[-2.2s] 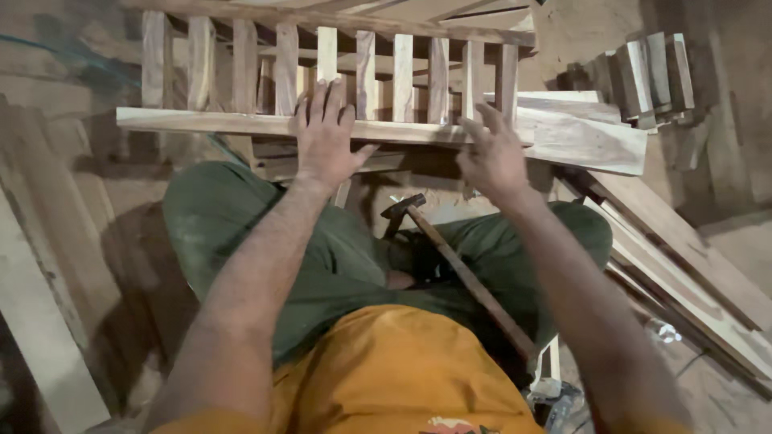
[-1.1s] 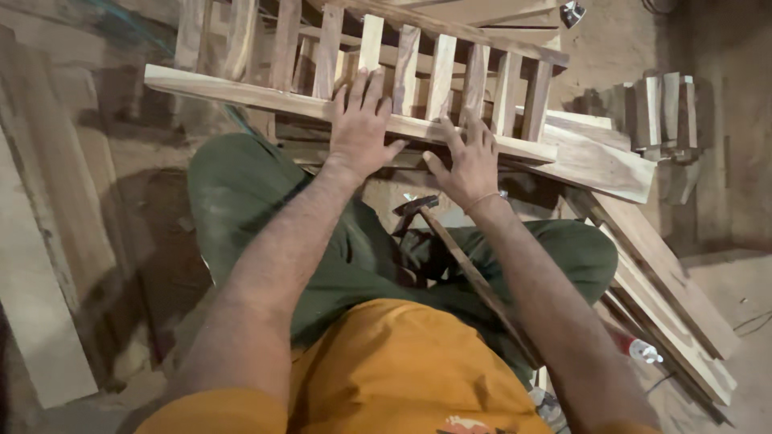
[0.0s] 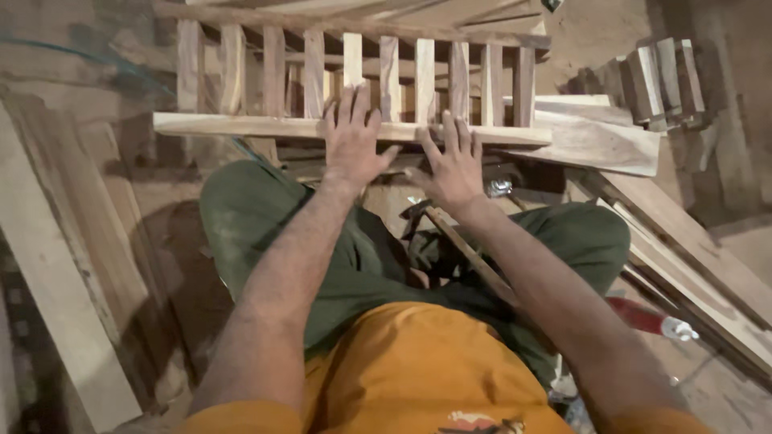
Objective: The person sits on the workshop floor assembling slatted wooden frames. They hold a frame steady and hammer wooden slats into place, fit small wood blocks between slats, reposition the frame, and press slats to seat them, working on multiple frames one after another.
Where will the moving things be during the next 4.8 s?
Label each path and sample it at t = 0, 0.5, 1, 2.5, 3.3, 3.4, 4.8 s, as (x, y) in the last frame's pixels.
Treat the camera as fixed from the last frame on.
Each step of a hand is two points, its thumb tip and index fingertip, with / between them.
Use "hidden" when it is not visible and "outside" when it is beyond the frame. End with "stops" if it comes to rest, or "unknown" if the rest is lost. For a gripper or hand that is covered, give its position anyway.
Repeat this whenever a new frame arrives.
slatted wooden frame: (355, 80) (356, 76) (357, 74) outside (484, 57) (482, 68) (486, 94)
wooden-handled hammer: (473, 260) (473, 260) (473, 260) (473, 260) (457, 271) (456, 271) (666, 63)
left hand: (394, 152)/(377, 111) (392, 149)/(373, 108) (383, 148)/(363, 113) (334, 59)/(327, 52) (493, 40)/(495, 6) (495, 60)/(499, 29) (398, 85)/(389, 53)
right hand: (409, 169)/(420, 123) (408, 161)/(419, 118) (508, 115)/(529, 108) (478, 132)/(481, 140) (424, 232)/(435, 222) (422, 233)/(430, 224) (614, 142)/(619, 114)

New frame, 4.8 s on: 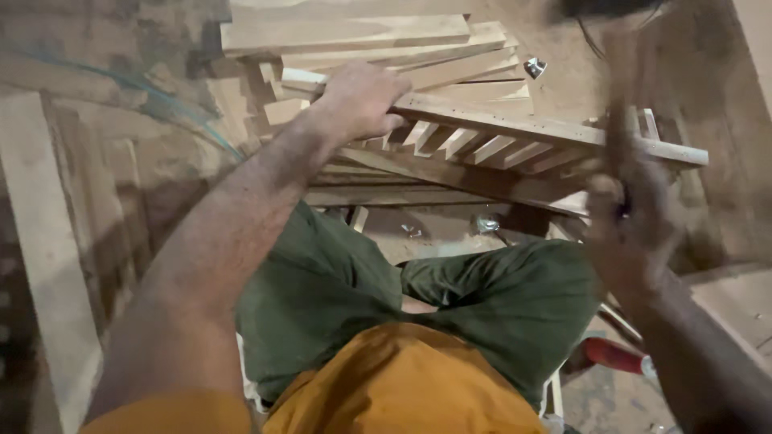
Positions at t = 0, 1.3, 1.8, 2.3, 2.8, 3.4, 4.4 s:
slatted wooden frame: (476, 139) (486, 138) (475, 106) (469, 105) (469, 114) (477, 138) (472, 135)
wooden-handled hammer: (620, 115) (490, 210) (428, 283) (426, 281) (427, 283) (538, 176) (640, 165)
left hand: (399, 126)/(394, 98) (391, 111)/(391, 70) (374, 46)/(382, 33) (369, 44)/(376, 30) (372, 79)/(374, 43) (424, 129)/(410, 93) (410, 127)/(401, 93)
right hand: (585, 181)/(589, 158) (480, 229)/(485, 189) (420, 290)/(426, 258) (414, 291)/(418, 265) (409, 286)/(413, 263) (529, 207)/(533, 168) (567, 198)/(588, 162)

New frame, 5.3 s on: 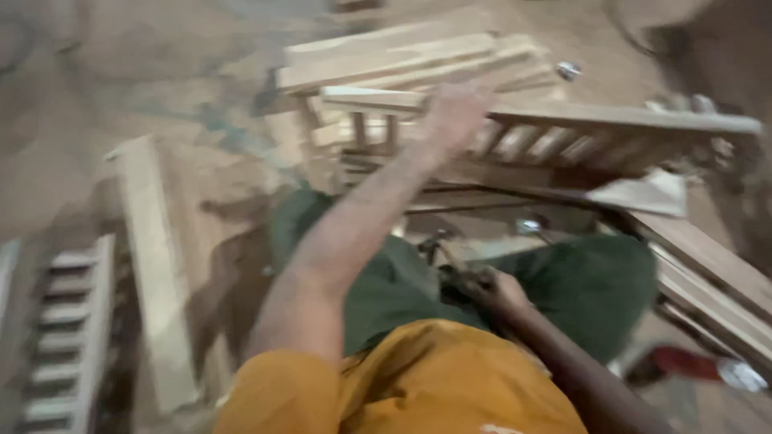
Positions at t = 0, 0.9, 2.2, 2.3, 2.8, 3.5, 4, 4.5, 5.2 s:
slatted wooden frame: (525, 139) (502, 139) (488, 140) (487, 141) (484, 142) (483, 136) (476, 137) (473, 132) (405, 129)
wooden-handled hammer: (473, 285) (485, 295) stops
left hand: (476, 116)/(481, 102) (466, 133)/(453, 105) (431, 131)/(422, 104) (428, 131)/(419, 104) (417, 134)/(410, 104) (418, 128)/(409, 95) (413, 129)/(406, 97) (403, 127)/(390, 99) (449, 139)/(435, 97)
right hand: (468, 286)/(474, 272) (476, 253)/(486, 230) (512, 209)/(511, 182) (514, 201)/(520, 175) (520, 207)/(509, 172) (491, 215)/(489, 196) (444, 247)/(447, 244) (462, 216)/(468, 215) (504, 192)/(507, 185)

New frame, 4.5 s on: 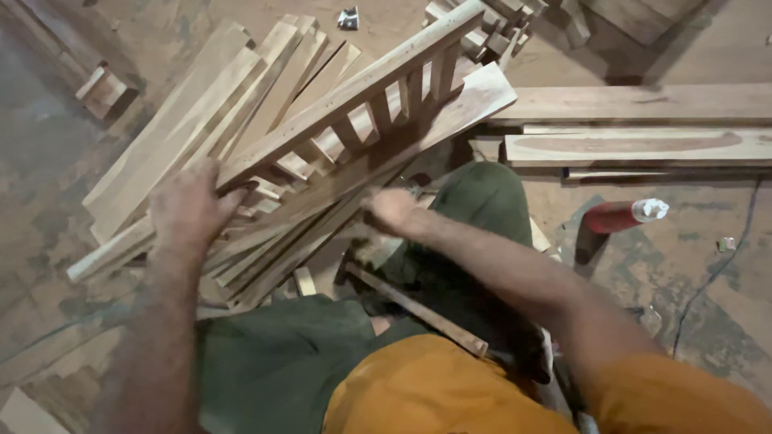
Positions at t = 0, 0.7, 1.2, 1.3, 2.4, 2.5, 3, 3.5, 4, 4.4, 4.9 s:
slatted wooden frame: (311, 147) (238, 205) (233, 208) (233, 206) (229, 210) (228, 209) (239, 205) (235, 207) (236, 205) (238, 206) (242, 202)
left hand: (244, 195)/(212, 181) (283, 182)/(242, 154) (303, 165)/(261, 154) (303, 164)/(258, 155) (305, 148)/(260, 147) (304, 144)/(259, 142) (314, 141)/(268, 132) (311, 151)/(266, 144) (305, 152)/(257, 148) (303, 150)/(255, 147) (311, 147)/(264, 144)
right hand: (369, 216)/(374, 210) (389, 167)/(387, 158) (399, 164)/(402, 164) (411, 166)/(404, 161) (385, 171)/(374, 139) (387, 174)/(374, 129) (380, 200)/(371, 156) (345, 198)/(356, 164) (364, 192)/(365, 161) (356, 166)/(355, 143) (353, 196)/(351, 167)

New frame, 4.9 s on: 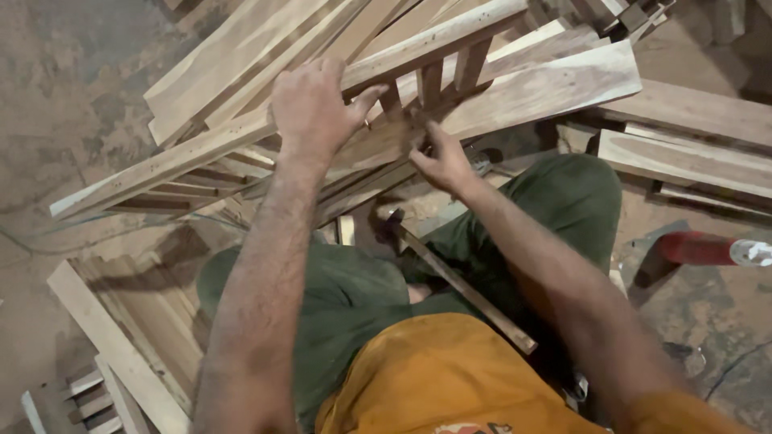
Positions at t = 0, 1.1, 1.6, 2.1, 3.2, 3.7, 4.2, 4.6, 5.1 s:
slatted wooden frame: (304, 133) (307, 133) (317, 123) stops
left hand: (388, 91)/(340, 75) (388, 85)/(341, 61) (372, 102)/(331, 74) (384, 98)/(338, 70) (322, 68)/(286, 62) (330, 68)/(295, 71) (336, 68)/(294, 56) (332, 71)/(293, 70) (324, 76)/(285, 70)
right hand: (410, 153)/(415, 122) (438, 165)/(407, 149) (400, 152)/(397, 141) (432, 145)/(414, 136) (385, 150)/(380, 123) (384, 176)/(358, 134) (362, 157)/(343, 145) (379, 172)/(371, 158) (372, 146)/(371, 122)

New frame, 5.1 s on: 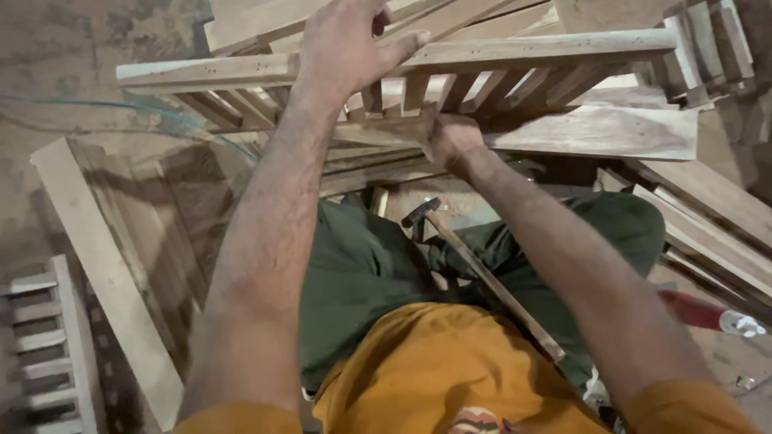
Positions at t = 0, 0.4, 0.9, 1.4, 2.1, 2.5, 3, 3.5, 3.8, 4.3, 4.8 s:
slatted wooden frame: (401, 87) (409, 85) (417, 84) (414, 86) (416, 86) (421, 86) (502, 94) (499, 97) (502, 93) stops
left hand: (425, 44)/(382, 22) (402, 6)/(379, 6) (371, 52)/(327, 56) (372, 48)/(328, 50) (374, 60)/(334, 50) (390, 77)/(344, 54) (479, 89)/(425, 59) (476, 95)/(424, 62) (471, 94)/(420, 57) (473, 90)/(424, 54) (483, 84)/(434, 56)
right hand: (418, 130)/(423, 106) (430, 164)/(424, 139) (407, 148)/(398, 111) (415, 154)/(403, 118) (404, 133)/(383, 115) (419, 181)/(430, 172) (440, 151)/(441, 142) (429, 144)/(421, 111) (445, 145)/(422, 114) (444, 149)/(429, 118) (434, 146)/(427, 99)

